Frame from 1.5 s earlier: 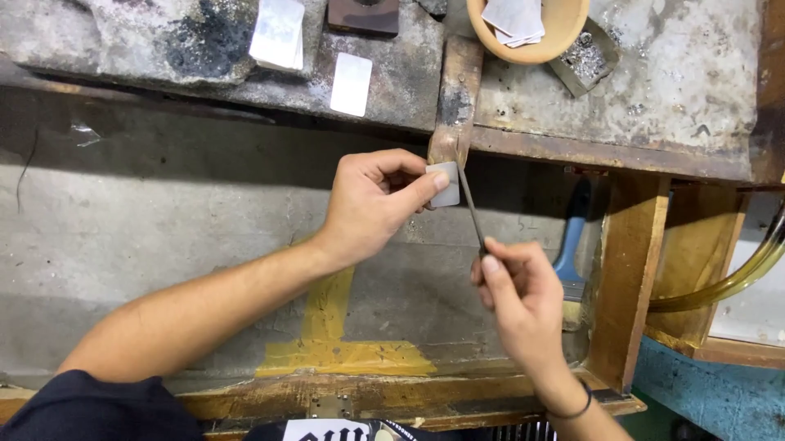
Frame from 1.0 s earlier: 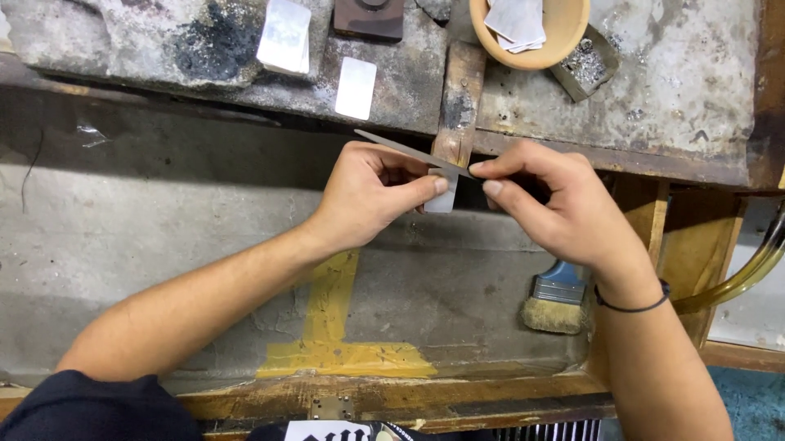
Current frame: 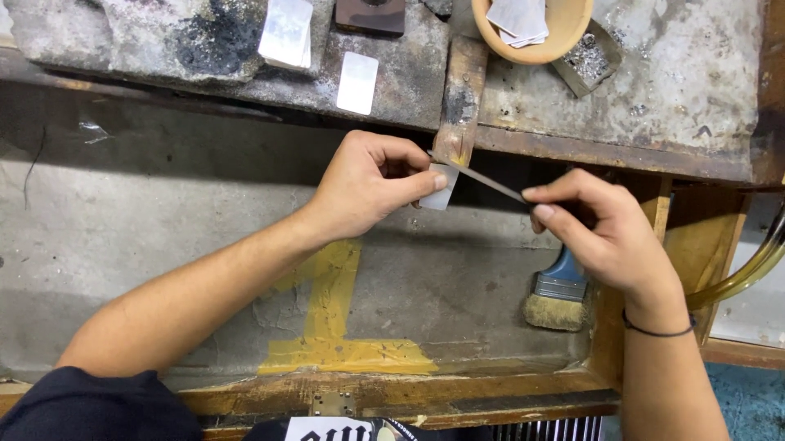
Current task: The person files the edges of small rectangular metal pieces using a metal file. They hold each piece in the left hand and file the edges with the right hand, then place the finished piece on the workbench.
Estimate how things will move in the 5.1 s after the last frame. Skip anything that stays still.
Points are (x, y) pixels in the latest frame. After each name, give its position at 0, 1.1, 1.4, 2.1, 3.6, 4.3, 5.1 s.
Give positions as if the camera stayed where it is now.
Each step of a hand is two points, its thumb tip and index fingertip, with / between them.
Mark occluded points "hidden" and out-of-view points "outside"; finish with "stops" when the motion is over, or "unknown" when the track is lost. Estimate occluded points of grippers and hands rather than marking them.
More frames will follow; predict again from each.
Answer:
small rectangular metal plate: (438, 186) (447, 181) (447, 183) (476, 259) (449, 191) (431, 173) (432, 174)
metal hand file: (488, 183) (478, 213) (435, 142) (558, 199) (507, 132) (483, 202) (448, 153)
left hand: (447, 178)/(441, 187) (447, 177)/(444, 172) (447, 177)/(446, 171) (475, 279)/(488, 262) (447, 213)/(453, 192) (442, 180)/(430, 186) (442, 183)/(437, 173)
right hand: (539, 209)/(529, 201) (498, 262)/(491, 246) (483, 182)/(474, 167) (471, 277)/(497, 252) (462, 211)/(504, 192) (499, 257)/(499, 233) (496, 194)/(491, 177)

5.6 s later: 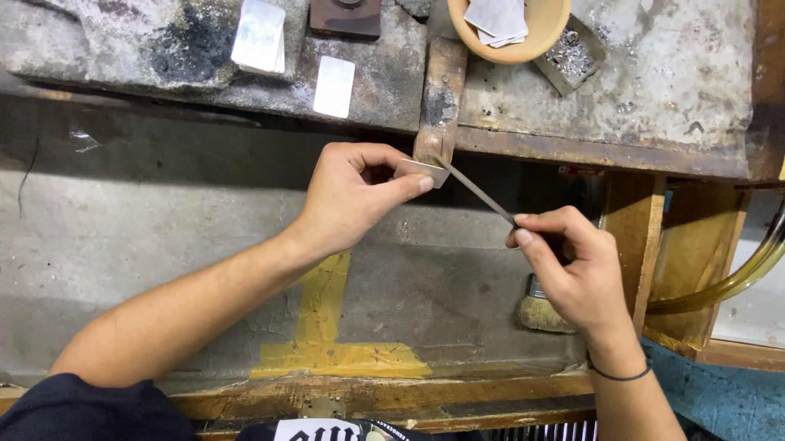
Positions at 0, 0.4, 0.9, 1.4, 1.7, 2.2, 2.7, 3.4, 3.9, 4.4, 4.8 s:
small rectangular metal plate: (422, 173) (423, 174) (433, 230) (428, 186) (428, 176) (423, 171) stops
metal hand file: (483, 197) (422, 161) (497, 250) (510, 159) (508, 134) (474, 205) (429, 159) (450, 186) (424, 154) (410, 139) (438, 178)
left hand: (432, 180)/(432, 168) (435, 178)/(429, 179) (441, 234)/(444, 218) (429, 183)/(434, 181) (426, 171)/(433, 172) (419, 163)/(427, 170) stops
right hand: (519, 231)/(514, 219) (479, 192)/(484, 186) (448, 247)/(462, 244) (446, 201)/(454, 198) (453, 190)/(458, 188) (503, 235)/(500, 227) (464, 198)/(461, 188) (473, 223)/(471, 214) (455, 202)/(450, 192) (444, 188)/(438, 183) (464, 220)/(460, 213)

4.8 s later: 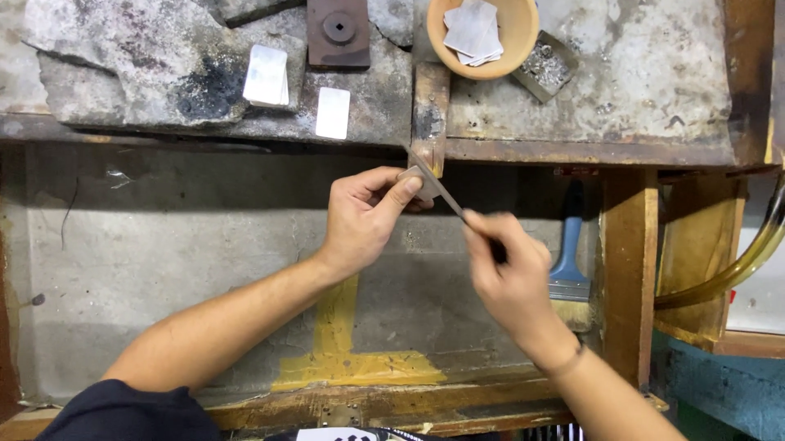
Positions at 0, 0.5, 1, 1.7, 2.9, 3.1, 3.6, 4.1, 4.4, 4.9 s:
metal hand file: (442, 190) (507, 231) (439, 190) (441, 188) (418, 167) (461, 210) (486, 205) (474, 212) (431, 181) (413, 159)
right hand: (470, 227)/(465, 221) (532, 264)/(529, 259) (471, 223)/(470, 215) (475, 225)/(472, 219) (453, 203)/(449, 198) (485, 246)/(483, 242) (512, 245)/(512, 235) (503, 246)/(501, 240) (458, 216)/(456, 209) (447, 195)/(442, 191)

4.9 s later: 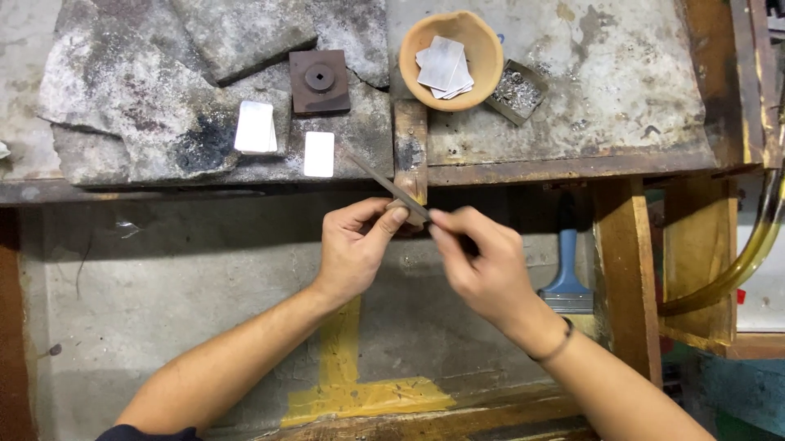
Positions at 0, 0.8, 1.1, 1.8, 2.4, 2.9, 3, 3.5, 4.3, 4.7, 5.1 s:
small rectangular metal plate: (408, 213) (407, 210) (404, 210) (402, 211) (410, 248) (410, 274) (410, 272) (408, 271) (415, 247) (410, 239) (404, 220)
metal hand file: (399, 194) (448, 232) (431, 217) (411, 204) (485, 238) (471, 258) (473, 262) (450, 277) (449, 222) (443, 216) (453, 240)
left hand: (411, 205)/(416, 211) (413, 205)/(419, 211) (408, 203)/(416, 211) (407, 202)/(413, 207) (404, 249)/(422, 249) (400, 270)/(418, 272) (400, 270)/(420, 269) (407, 270)/(440, 238) (414, 247)/(423, 236) (408, 236)/(415, 228) (404, 217)/(407, 229)
right hand: (435, 225)/(429, 221) (475, 262)/(471, 263) (464, 248)/(459, 243) (443, 229)/(436, 227) (472, 291)/(479, 268) (425, 298)/(438, 292) (423, 299)/(438, 292) (410, 302)/(424, 298) (425, 257)/(435, 247) (415, 255)/(426, 247) (476, 290)/(474, 266)

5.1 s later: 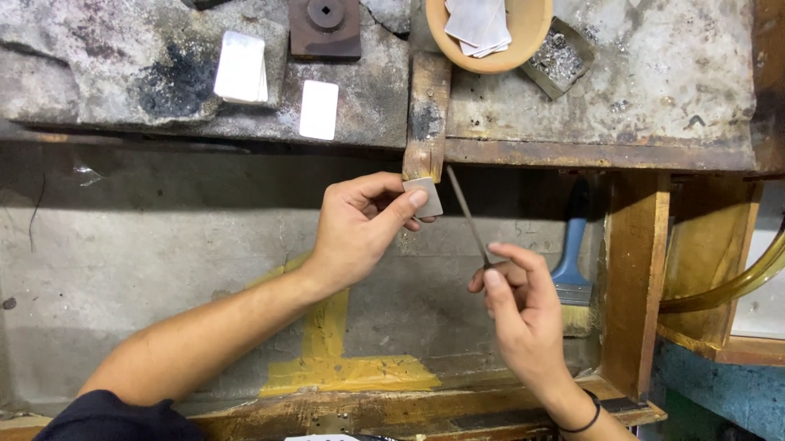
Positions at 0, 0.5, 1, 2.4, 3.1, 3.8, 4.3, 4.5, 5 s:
metal hand file: (471, 222) (454, 228) (447, 175) (415, 186) (483, 214) (434, 197) (444, 198) (453, 204) (435, 193)
right hand: (491, 279)/(491, 252) (471, 283)/(467, 268) (482, 230)/(471, 208) (478, 207)/(461, 199) (528, 253)/(524, 239) (479, 235)/(470, 228) (486, 238)/(482, 232) (496, 246)/(489, 237) (476, 229)/(466, 224)

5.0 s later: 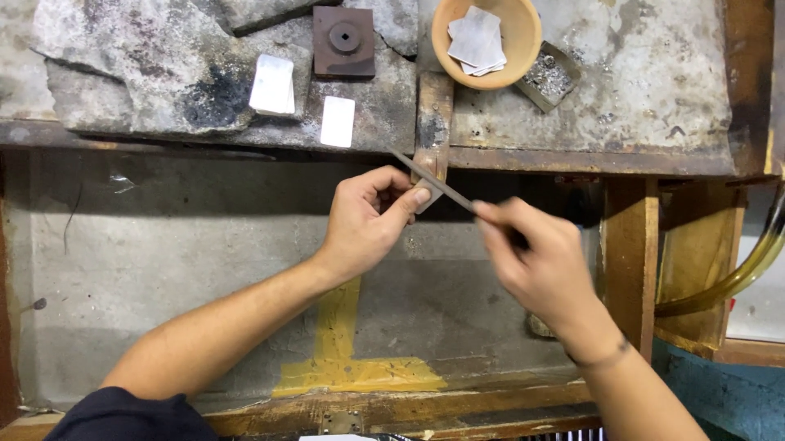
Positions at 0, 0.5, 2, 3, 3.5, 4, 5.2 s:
metal hand file: (443, 187) (420, 173) (409, 170) (517, 267) (516, 267) (472, 215) (421, 180)
right hand: (481, 221)/(472, 216) (459, 206)/(452, 203) (456, 196)/(446, 195) (544, 303)/(545, 291) (545, 302)/(548, 290) (511, 246)/(510, 236) (471, 208)/(470, 202)

